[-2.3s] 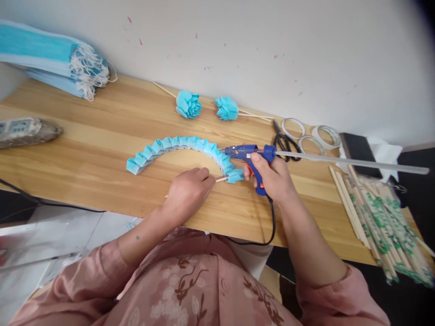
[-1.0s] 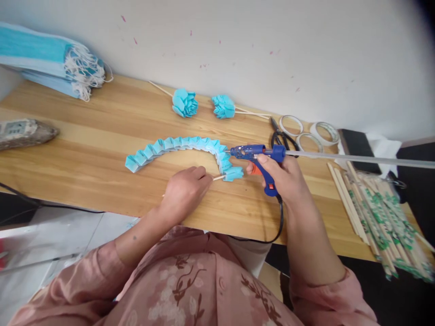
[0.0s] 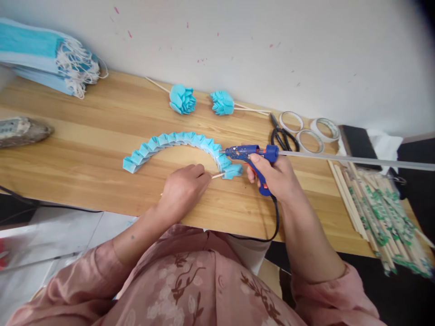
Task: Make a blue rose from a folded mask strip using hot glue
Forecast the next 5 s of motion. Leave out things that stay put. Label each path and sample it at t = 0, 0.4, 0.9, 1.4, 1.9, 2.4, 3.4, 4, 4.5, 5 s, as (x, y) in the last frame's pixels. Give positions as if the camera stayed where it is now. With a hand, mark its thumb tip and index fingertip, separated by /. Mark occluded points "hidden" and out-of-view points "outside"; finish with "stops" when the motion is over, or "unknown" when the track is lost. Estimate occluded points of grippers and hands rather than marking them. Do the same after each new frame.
blue hot glue gun: (254, 158) (255, 159) (266, 158) (263, 161) (263, 162) (263, 163) (266, 164) (265, 161) (270, 162) (325, 188)
right hand: (248, 154)/(250, 177) (247, 157)/(253, 177) (257, 156)/(255, 170) (254, 159)/(260, 177) (250, 164)/(261, 177) (251, 165)/(257, 175) (258, 166)/(257, 172) (256, 164)/(260, 175) (258, 164)/(262, 178) (342, 169)/(307, 193)

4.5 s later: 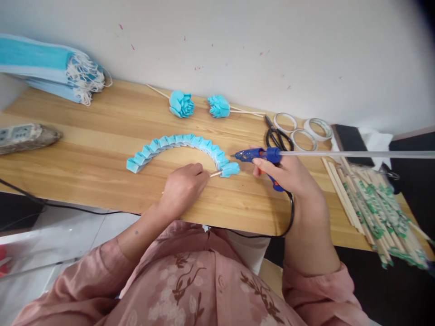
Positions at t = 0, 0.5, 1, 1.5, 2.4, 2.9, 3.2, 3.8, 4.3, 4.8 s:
blue hot glue gun: (262, 158) (313, 179) (309, 182) stops
right hand: (252, 161)/(257, 175) (331, 164)/(300, 189) (301, 186)/(309, 206) (273, 165)/(271, 180) (233, 198)/(241, 216) (233, 199)/(239, 216) (234, 199)/(237, 215) (234, 198)/(239, 216) stops

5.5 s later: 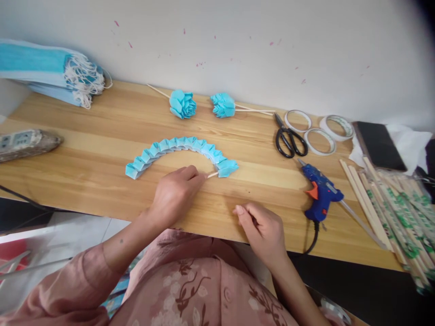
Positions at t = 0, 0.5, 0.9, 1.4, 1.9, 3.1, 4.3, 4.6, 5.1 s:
right hand: (239, 208)/(243, 226) (239, 207)/(242, 225) (239, 208)/(243, 227) (239, 207)/(243, 226) (239, 207)/(241, 225) (223, 168)/(221, 158) (219, 161)/(219, 156) (272, 175)/(266, 173) (319, 208)/(319, 212)

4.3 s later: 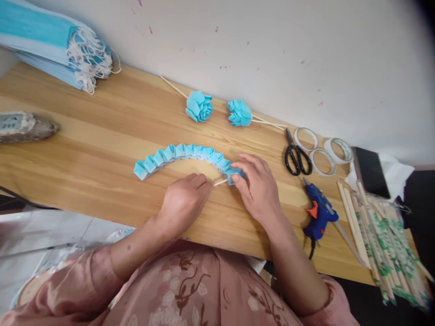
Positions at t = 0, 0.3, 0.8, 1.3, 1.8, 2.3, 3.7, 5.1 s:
blue hot glue gun: (320, 208) (320, 208) (321, 211) (334, 214) (402, 249) (326, 201) (252, 165) (260, 169)
right hand: (235, 174)/(233, 167) (289, 198)/(283, 195) (317, 227)/(314, 229) (327, 227)/(327, 227) (412, 263)/(343, 235) (339, 210)/(316, 194) (247, 158)/(242, 170) (250, 165)/(256, 178)

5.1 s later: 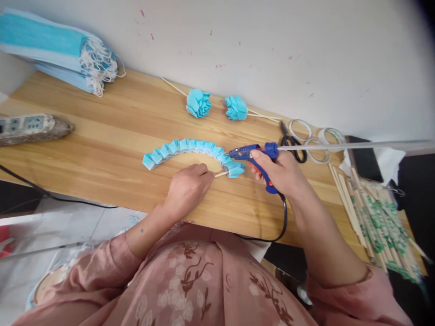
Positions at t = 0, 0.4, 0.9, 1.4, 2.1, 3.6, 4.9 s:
blue hot glue gun: (256, 156) (263, 158) (264, 160) (266, 153) (249, 153) (304, 184) (305, 186)
right hand: (246, 152)/(253, 164) (251, 155)/(260, 168) (254, 158)/(262, 171) (257, 147)/(253, 159) (240, 147)/(245, 165) (307, 171)/(288, 182) (292, 152)/(296, 149)

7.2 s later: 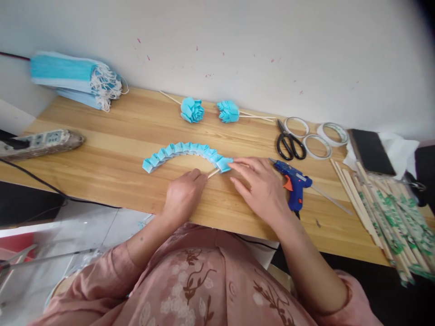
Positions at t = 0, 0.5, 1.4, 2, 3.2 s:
right hand: (234, 177)/(228, 167) (226, 171)/(221, 161) (221, 167)/(216, 160) (218, 165)/(214, 160) (208, 141)/(214, 149)

